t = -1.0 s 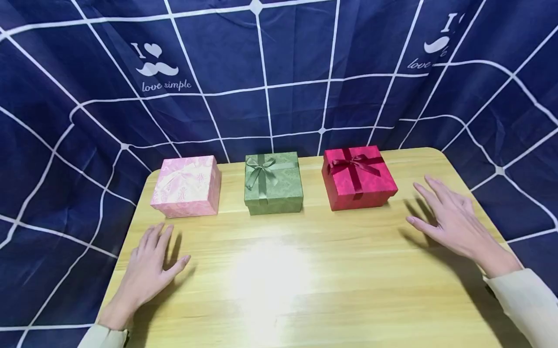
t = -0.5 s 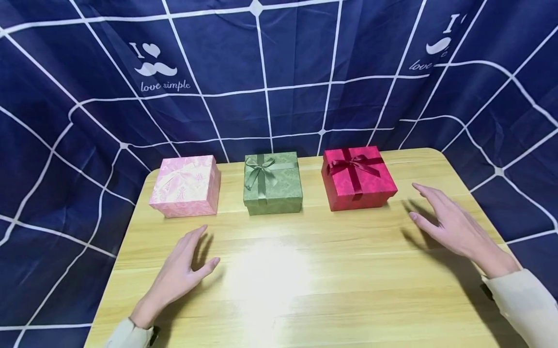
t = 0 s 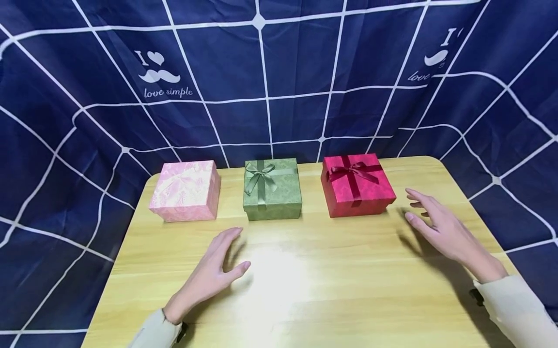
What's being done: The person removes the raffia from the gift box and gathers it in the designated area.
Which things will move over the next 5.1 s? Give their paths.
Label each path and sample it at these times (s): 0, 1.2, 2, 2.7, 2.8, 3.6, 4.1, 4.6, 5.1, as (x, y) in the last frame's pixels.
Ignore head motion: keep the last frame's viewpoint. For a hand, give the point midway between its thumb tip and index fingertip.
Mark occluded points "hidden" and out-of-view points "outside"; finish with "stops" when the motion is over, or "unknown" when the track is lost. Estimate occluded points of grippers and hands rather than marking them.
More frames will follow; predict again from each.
red gift box lid with bow: (358, 179) (358, 179) (358, 179) (358, 179) (358, 179) (362, 175) (364, 172) (367, 173) (374, 175)
left hand: (253, 246) (338, 215) (346, 176) (343, 173) (343, 173) (345, 169) (345, 166) (347, 168) (354, 182)
right hand: (418, 203) (396, 184) (391, 171) (389, 170) (389, 170) (395, 166) (397, 164) (403, 173) (415, 181)

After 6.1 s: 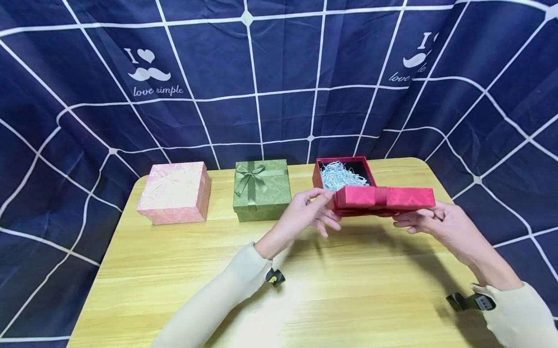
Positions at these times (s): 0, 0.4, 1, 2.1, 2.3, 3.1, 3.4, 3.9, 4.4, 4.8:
red gift box lid with bow: (384, 199) (380, 217) (367, 230) (358, 239) stops
bunch of light blue raffia: (342, 177) (342, 177) (342, 177) (342, 177) (342, 177) (342, 177) (342, 177) (342, 177) (342, 177) (337, 159)
left hand: (346, 196) (350, 211) (348, 228) (341, 239) (340, 239) (335, 221) (332, 198) (338, 182) (341, 175) (340, 173)
right hand: (414, 212) (423, 206) (411, 227) (397, 241) (396, 240) (398, 217) (397, 193) (373, 168) (349, 169) (343, 172)

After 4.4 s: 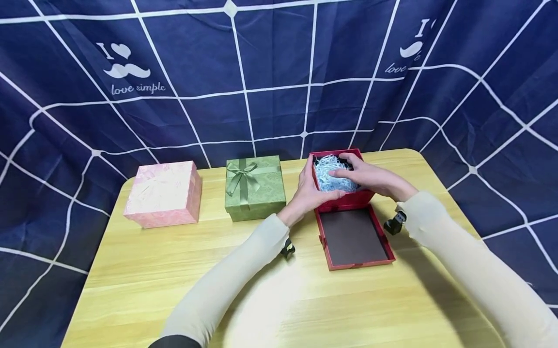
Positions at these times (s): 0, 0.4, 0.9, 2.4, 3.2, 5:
bunch of light blue raffia: (334, 175) (330, 172) (326, 174) (339, 166) (372, 143) (384, 158)
right hand: (344, 164) (337, 167) (328, 174) (345, 161) (383, 131) (400, 149)

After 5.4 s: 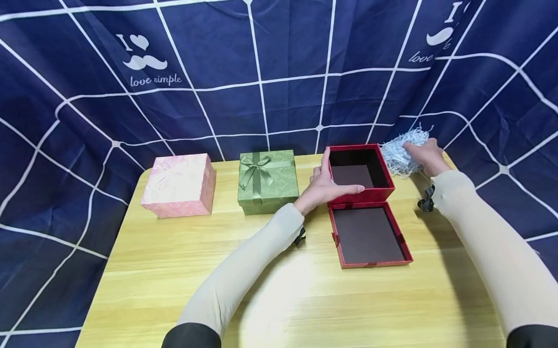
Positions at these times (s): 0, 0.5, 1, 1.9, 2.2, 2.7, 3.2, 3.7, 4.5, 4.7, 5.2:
left hand: (355, 164) (354, 164) (350, 163) (342, 157) (332, 155) (313, 155) (288, 155) (258, 159) (246, 167) (248, 169) (251, 170)
right hand: (432, 141) (431, 139) (430, 142) (423, 149) (415, 151) (388, 157) (356, 162) (328, 166) (303, 169) (301, 168) (299, 168)

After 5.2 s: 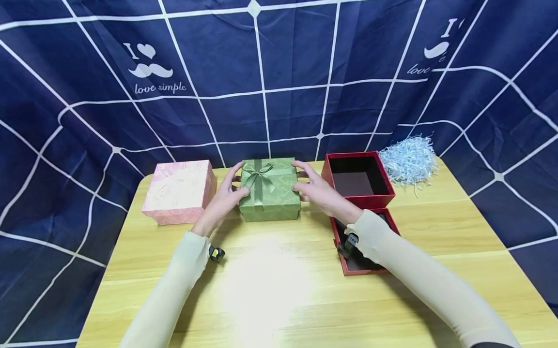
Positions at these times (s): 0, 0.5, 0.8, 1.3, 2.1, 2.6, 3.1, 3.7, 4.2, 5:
green gift box lid with bow: (270, 182) (270, 181) (270, 179) (270, 175) (270, 171) (272, 175) (273, 184) (276, 196) (280, 226) (278, 243)
left hand: (253, 176) (253, 176) (253, 175) (252, 170) (244, 163) (247, 181) (248, 188) (243, 206) (249, 219) (253, 253)
right hand: (300, 174) (300, 172) (300, 171) (301, 167) (306, 169) (311, 174) (315, 183) (324, 199) (326, 216) (316, 245)

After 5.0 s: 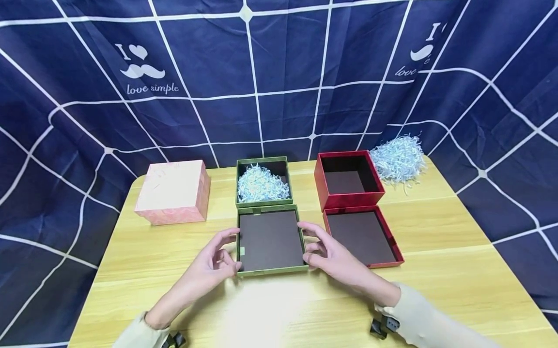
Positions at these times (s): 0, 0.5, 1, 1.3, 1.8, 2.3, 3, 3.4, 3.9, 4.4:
bunch of light blue raffia: (262, 185) (262, 185) (262, 185) (262, 185) (262, 185) (262, 185) (262, 185) (251, 184) (246, 185) (245, 185)
left hand: (247, 251) (247, 255) (249, 256) (249, 253) (239, 228) (239, 200) (249, 180) (253, 178) stops
right hand: (308, 242) (304, 246) (304, 247) (303, 241) (305, 217) (296, 179) (270, 169) (263, 173) (254, 184) (250, 187)

